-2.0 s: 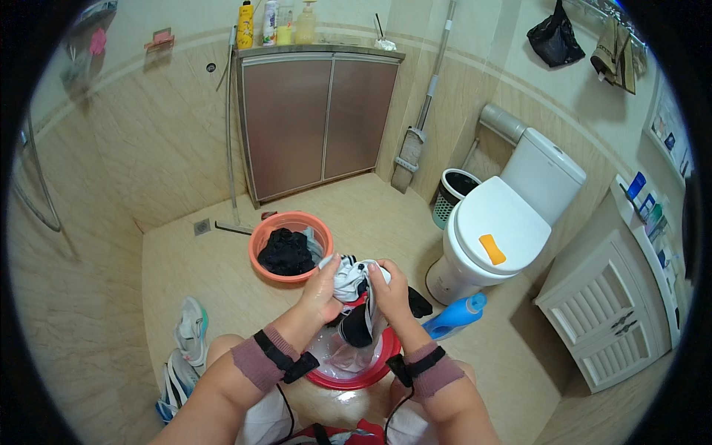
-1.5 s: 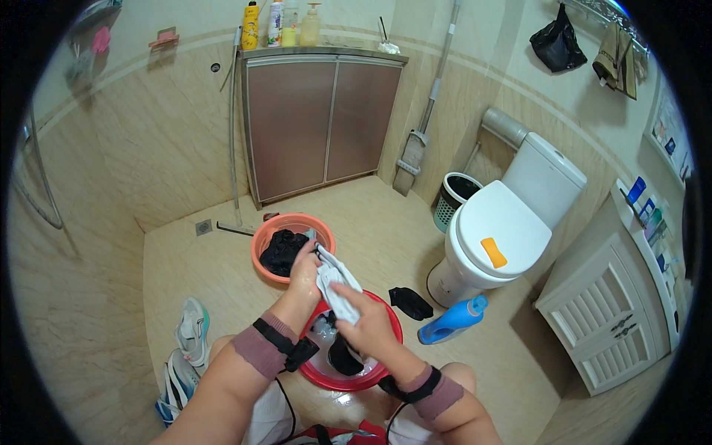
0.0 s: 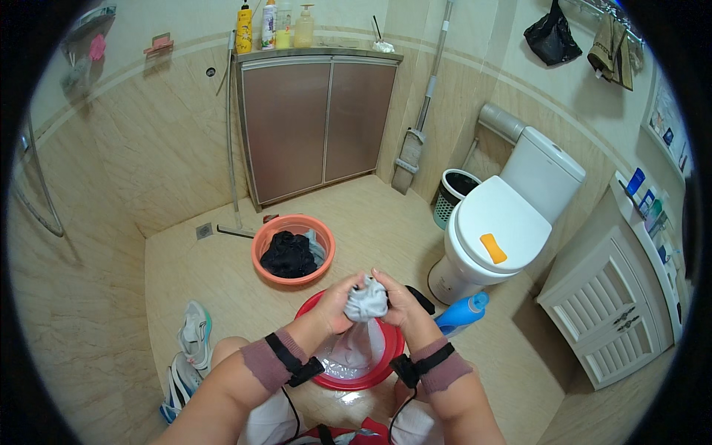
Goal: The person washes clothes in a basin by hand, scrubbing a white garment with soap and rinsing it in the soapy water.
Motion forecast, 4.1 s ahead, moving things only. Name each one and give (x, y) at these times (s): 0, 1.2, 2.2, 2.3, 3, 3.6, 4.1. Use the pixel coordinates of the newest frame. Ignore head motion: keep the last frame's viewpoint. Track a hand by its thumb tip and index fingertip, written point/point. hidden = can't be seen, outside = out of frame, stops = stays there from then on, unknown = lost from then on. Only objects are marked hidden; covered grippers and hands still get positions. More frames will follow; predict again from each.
white garment with black trim: (363, 311) (347, 306) (357, 304) (358, 304) (358, 298) (363, 308) (357, 307)
left hand: (358, 271)/(366, 283) (352, 278)/(361, 280) (340, 256)/(354, 259) (339, 256)/(359, 259) (355, 274)/(366, 269) (358, 276)/(360, 254) (344, 258)/(355, 240)
right hand: (375, 271)/(362, 279) (330, 307)/(339, 299) (357, 280)/(368, 258) (357, 281)/(368, 257) (365, 276)/(372, 276) (385, 281)/(388, 276) (354, 335)/(348, 308)

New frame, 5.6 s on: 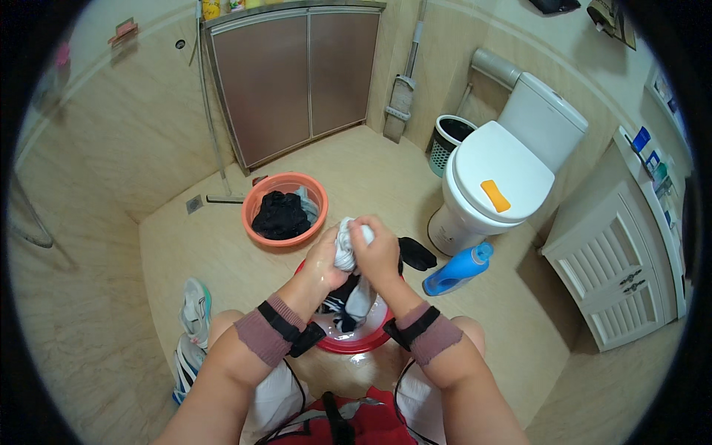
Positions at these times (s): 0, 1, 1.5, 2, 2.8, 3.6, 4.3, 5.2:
white garment with black trim: (350, 276) (345, 269) (350, 252) (332, 274) (347, 281) (338, 267) (356, 276) (354, 285)
left hand: (337, 218)/(352, 224) (332, 216)/(325, 204) (342, 219)/(331, 208) (337, 222)/(339, 218) (341, 236)/(344, 234) (332, 222)/(344, 228) (346, 238)/(347, 233) (341, 234)/(345, 229)
right hand: (352, 229)/(357, 230) (366, 264)/(358, 218) (351, 264)/(372, 207) (327, 281)/(332, 266) (338, 255)/(346, 248) (325, 291)/(326, 280) (364, 230)/(367, 238) (339, 252)/(345, 245)

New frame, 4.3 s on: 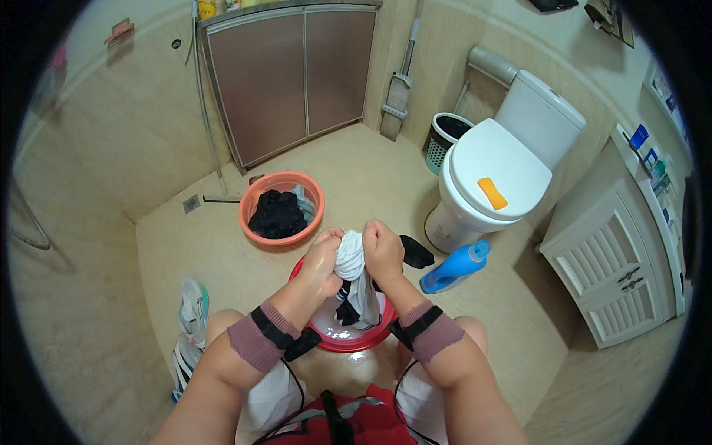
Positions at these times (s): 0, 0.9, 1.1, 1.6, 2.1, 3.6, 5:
white garment with black trim: (353, 276) (350, 285) (344, 275) (337, 279) (347, 271) (339, 263) (348, 266)
left hand: (343, 239)/(344, 233) (337, 234)/(341, 229) (336, 235)/(341, 230) (333, 238)/(336, 232) (338, 231)/(329, 215) (336, 230)/(327, 212) (311, 211)/(322, 209)
right hand: (360, 230)/(363, 238) (335, 252)/(341, 245) (325, 264)/(334, 258) (328, 256)/(337, 252) (328, 259)/(352, 220) (333, 270)/(349, 223) (367, 276)/(355, 257)

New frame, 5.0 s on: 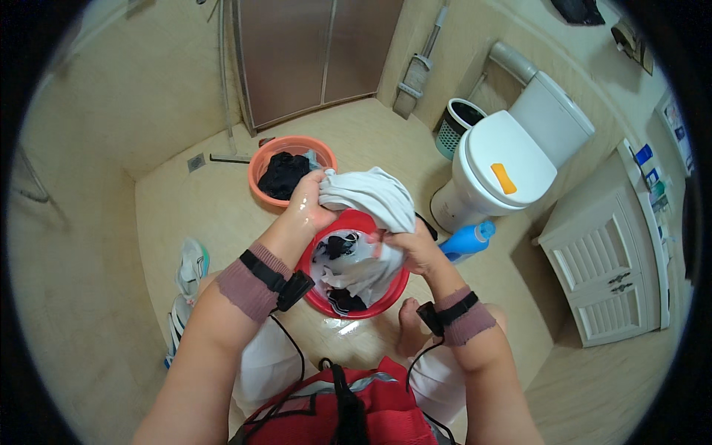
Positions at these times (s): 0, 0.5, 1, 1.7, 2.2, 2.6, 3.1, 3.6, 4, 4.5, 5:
white garment with black trim: (368, 228) (373, 243) (354, 265) (357, 272) (343, 260) (355, 269) (353, 269) (351, 267) (354, 272) (354, 274) (354, 267)
left hand: (334, 172)/(346, 170) (335, 192)/(340, 191) (329, 236)/(326, 230) (340, 262)/(342, 261) (340, 252)/(349, 250) (346, 268)/(340, 258) (339, 251)/(347, 252) (346, 257)/(354, 257) (344, 253)/(343, 253) (362, 302)/(347, 271) (341, 276)/(335, 265)
right hand: (389, 238)/(378, 219) (396, 218)/(396, 222) (374, 246)/(373, 249) (367, 260)/(373, 258) (330, 264)/(338, 260) (371, 260)/(374, 242) (355, 268)/(350, 255) (342, 250)/(348, 251) (356, 249)/(365, 245) (378, 273)/(380, 258) (379, 268)/(378, 249)

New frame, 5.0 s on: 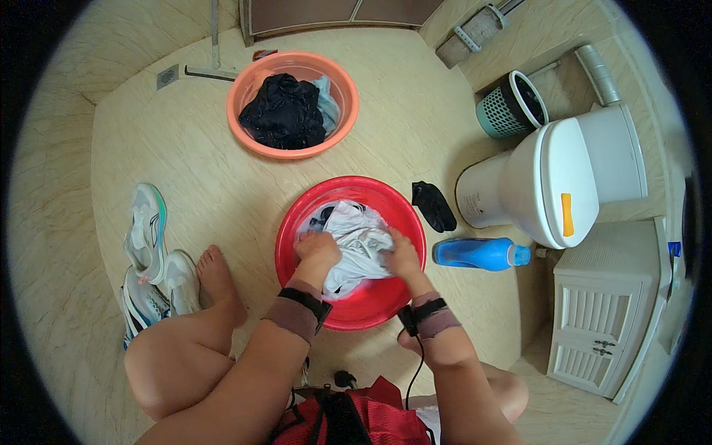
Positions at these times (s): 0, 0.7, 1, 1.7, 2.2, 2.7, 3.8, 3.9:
white garment with black trim: (352, 245) (344, 240) (348, 242) (348, 242) (344, 237) (355, 250) (393, 279) (394, 280)
left hand: (334, 255)/(327, 235) (343, 289)/(343, 250) (351, 282)/(346, 236) (348, 283)/(349, 238) (338, 276)/(346, 256) (365, 279)/(359, 251) (419, 180)/(428, 204) (418, 179)/(428, 204)
right hand: (381, 253)/(386, 228) (354, 273)/(360, 249) (372, 258)/(384, 232) (362, 265)/(366, 236) (364, 264)/(374, 238) (379, 252)/(376, 240) (407, 273)/(430, 223) (405, 282)/(426, 233)

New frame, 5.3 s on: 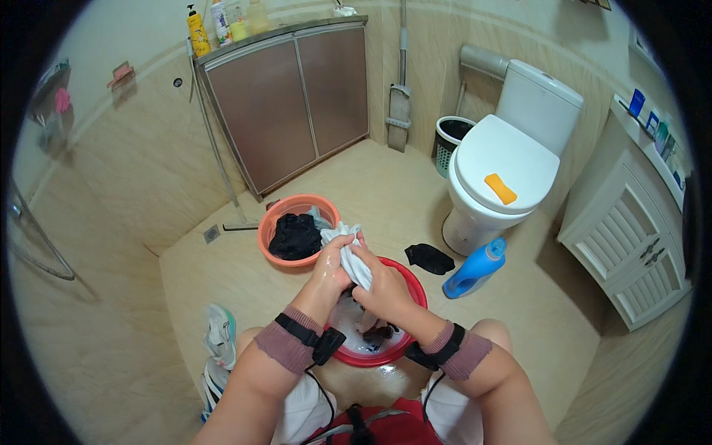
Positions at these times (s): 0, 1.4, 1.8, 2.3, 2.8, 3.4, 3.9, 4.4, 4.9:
white garment with black trim: (356, 278) (359, 275) (366, 268) (368, 269) (358, 290) (377, 292) (370, 283) (351, 297) (373, 293)
left hand: (352, 235)/(355, 230) (340, 224)/(338, 213) (345, 223)/(363, 221) (342, 222)/(360, 217) (339, 229)/(353, 237) (359, 235)/(372, 244) (341, 224)/(349, 242) (340, 232)/(354, 247) (355, 234)/(366, 245)
right hand: (358, 288)/(360, 244) (350, 270)/(359, 242) (367, 243)/(359, 241) (375, 231)/(370, 225) (344, 265)/(354, 263) (366, 238)/(375, 246) (372, 228)/(366, 241) (337, 270)/(354, 272) (361, 246)/(371, 255)

